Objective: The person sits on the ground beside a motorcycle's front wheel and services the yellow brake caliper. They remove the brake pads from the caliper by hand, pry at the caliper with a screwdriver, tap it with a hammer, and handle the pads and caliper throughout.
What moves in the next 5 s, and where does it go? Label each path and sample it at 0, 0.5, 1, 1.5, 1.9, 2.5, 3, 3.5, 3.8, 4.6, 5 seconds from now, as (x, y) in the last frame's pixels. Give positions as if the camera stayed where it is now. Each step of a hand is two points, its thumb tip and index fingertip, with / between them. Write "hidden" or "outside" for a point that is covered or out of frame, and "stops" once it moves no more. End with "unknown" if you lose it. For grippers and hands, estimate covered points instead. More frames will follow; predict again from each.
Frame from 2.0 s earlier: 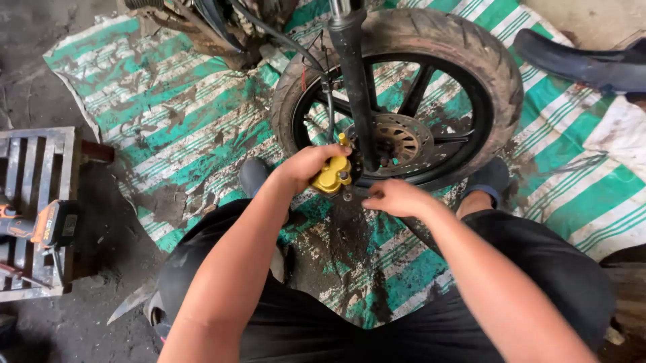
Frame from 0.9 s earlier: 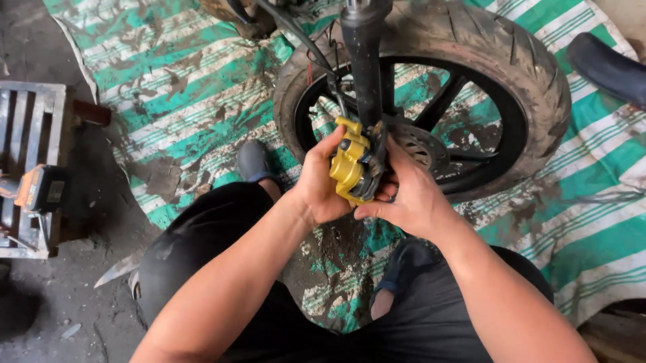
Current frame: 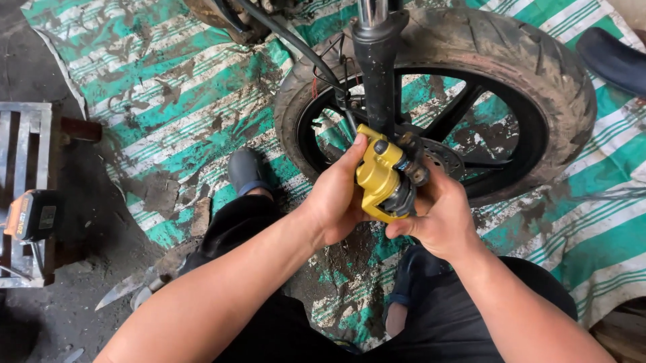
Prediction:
yellow brake caliper: (385, 177) (390, 173) (390, 173) (388, 177) (387, 179) (373, 180) (370, 180) (373, 183) (378, 178) (395, 165) (391, 163)
left hand: (363, 128)/(391, 159) (360, 132)/(401, 166) (359, 137)/(399, 163) (360, 144)/(389, 169) (359, 145)/(385, 168) (348, 148)/(382, 165) (347, 153)/(380, 157) (350, 153)/(385, 164) (353, 151)/(384, 163) (368, 155)/(349, 129) (387, 193)/(371, 126)
right hand: (382, 243)/(397, 163) (391, 238)/(399, 161) (398, 226)/(396, 162) (417, 207)/(396, 157) (414, 212)/(390, 162) (405, 227)/(380, 156) (410, 179)/(387, 148) (407, 227)/(392, 143) (393, 235)/(399, 157) (408, 217)/(408, 167) (397, 216)/(401, 168)

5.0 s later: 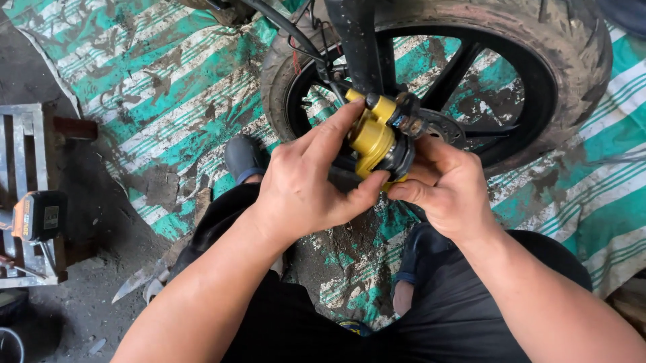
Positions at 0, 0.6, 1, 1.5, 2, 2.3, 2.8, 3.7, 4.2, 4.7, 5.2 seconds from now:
yellow brake caliper: (382, 139) (380, 128) (395, 140) (396, 143) (401, 131) (402, 127) (401, 134) (390, 143) (388, 147) (381, 143) (382, 145)
left hand: (377, 173)/(351, 98) (364, 153)/(359, 96) (389, 173)/(371, 111) (382, 179)/(370, 117) (366, 160)/(363, 112) (366, 163)/(364, 117) (364, 163)/(364, 123) (389, 183)/(367, 115) (389, 191)/(366, 112) (381, 183)/(364, 111) (380, 185)/(367, 113)
right hand: (393, 198)/(396, 144) (393, 185)/(396, 124) (414, 189)/(404, 141) (414, 192)/(407, 142) (418, 178)/(412, 129) (423, 172)/(414, 131) (422, 180)/(408, 127) (421, 191)/(399, 137) (414, 194)/(399, 130) (409, 195)/(412, 122) (409, 194)/(412, 123)

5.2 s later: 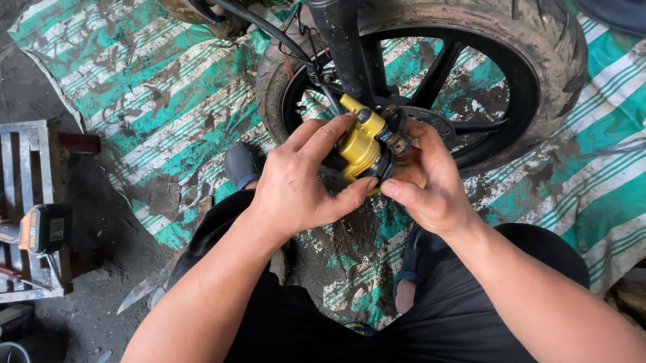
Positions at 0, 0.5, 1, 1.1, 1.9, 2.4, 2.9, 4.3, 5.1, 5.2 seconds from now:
yellow brake caliper: (366, 144) (369, 148) (367, 145) (365, 143) (354, 137) (357, 141) (351, 144) (342, 176) (347, 181) (347, 181)
left hand: (366, 183)/(349, 114) (368, 187)/(354, 119) (365, 185)/(350, 118) (363, 183)/(348, 114) (354, 162)/(335, 106) (362, 174)/(339, 110) (351, 181)/(333, 112) (346, 169)/(339, 134) (361, 212)/(344, 147) (361, 214)/(346, 148)
right hand: (395, 191)/(395, 123) (398, 197)/(396, 116) (390, 197)/(397, 129) (390, 195)/(396, 128) (380, 184)/(382, 116) (385, 189)/(384, 118) (381, 195)/(385, 113) (357, 216)/(368, 152) (371, 214)/(368, 170) (374, 213)/(370, 170)

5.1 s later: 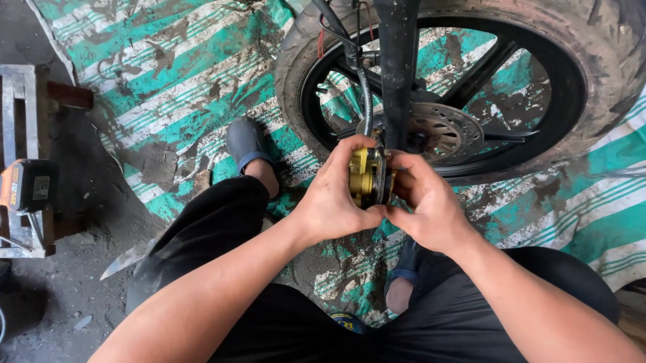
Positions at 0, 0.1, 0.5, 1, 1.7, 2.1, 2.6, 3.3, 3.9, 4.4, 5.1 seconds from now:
yellow brake caliper: (368, 174) (368, 175) (368, 172) (367, 173) (365, 175) (364, 174) (364, 174) (363, 175) (359, 164) (354, 154) (353, 147)
left hand: (382, 210)/(371, 139) (382, 212)/(374, 139) (379, 209)/(364, 127) (378, 183)/(359, 123) (335, 128)/(362, 124) (347, 131)/(363, 130) (342, 125)/(371, 143) (344, 124)/(370, 149) (348, 110)/(375, 136) (336, 98)/(374, 122) (400, 170)/(368, 124)
right hand: (387, 211)/(389, 164) (390, 211)/(391, 165) (390, 206)/(400, 150) (377, 228)/(391, 147) (381, 225)/(393, 142) (379, 225)/(391, 144) (376, 225)/(392, 143) (374, 226)/(390, 144) (372, 209)/(385, 128) (359, 189)/(385, 113) (367, 187)/(384, 114)

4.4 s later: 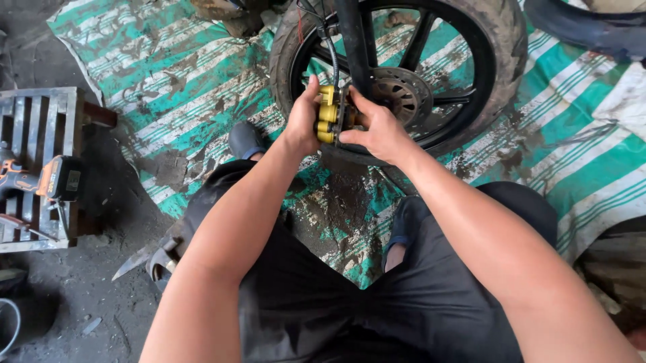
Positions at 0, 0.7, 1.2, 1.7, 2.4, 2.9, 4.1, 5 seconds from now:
yellow brake caliper: (331, 115) (330, 112) (334, 112) (332, 112) (338, 113) (336, 109) (349, 115) (357, 112)
left hand: (314, 71)/(343, 93) (364, 123)/(342, 102) (362, 106)/(342, 99) (361, 99)/(336, 92) (350, 92)/(346, 96) (346, 75)/(348, 92) (334, 72)/(346, 79) (336, 72)/(355, 96)
right hand: (337, 139)/(350, 86) (342, 137)/(349, 85) (347, 124)/(349, 91) (348, 124)/(347, 95) (353, 144)/(356, 90) (353, 145)/(359, 84) (365, 154)/(375, 92) (369, 144)/(382, 89)

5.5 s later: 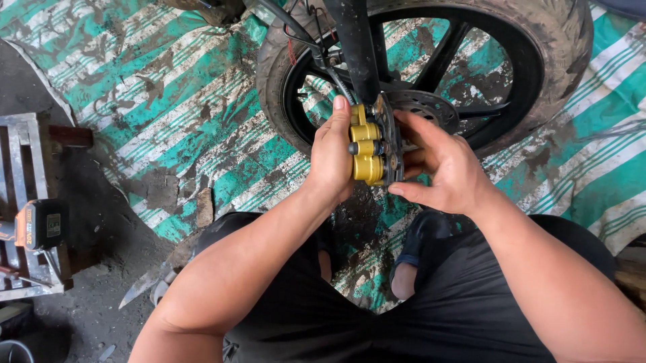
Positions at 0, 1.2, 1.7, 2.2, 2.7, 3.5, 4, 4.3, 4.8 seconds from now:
yellow brake caliper: (371, 144) (367, 143) (372, 124) (374, 115) (381, 106) (371, 173) (380, 175) (383, 176) (360, 177)
left hand: (337, 93)/(364, 113) (333, 91)/(360, 114) (330, 73)/(364, 99) (327, 69)/(366, 95) (333, 70)/(375, 82) (356, 144)/(366, 141) (367, 144)/(373, 141) (364, 142)/(373, 146) (344, 140)/(360, 155)
right hand: (392, 197)/(398, 114) (394, 193)/(401, 117) (403, 159)/(401, 99) (407, 137)/(400, 96) (421, 130)/(408, 85) (405, 176)/(385, 145) (410, 166)/(381, 151) (417, 166)/(386, 155) (403, 181)/(371, 159)

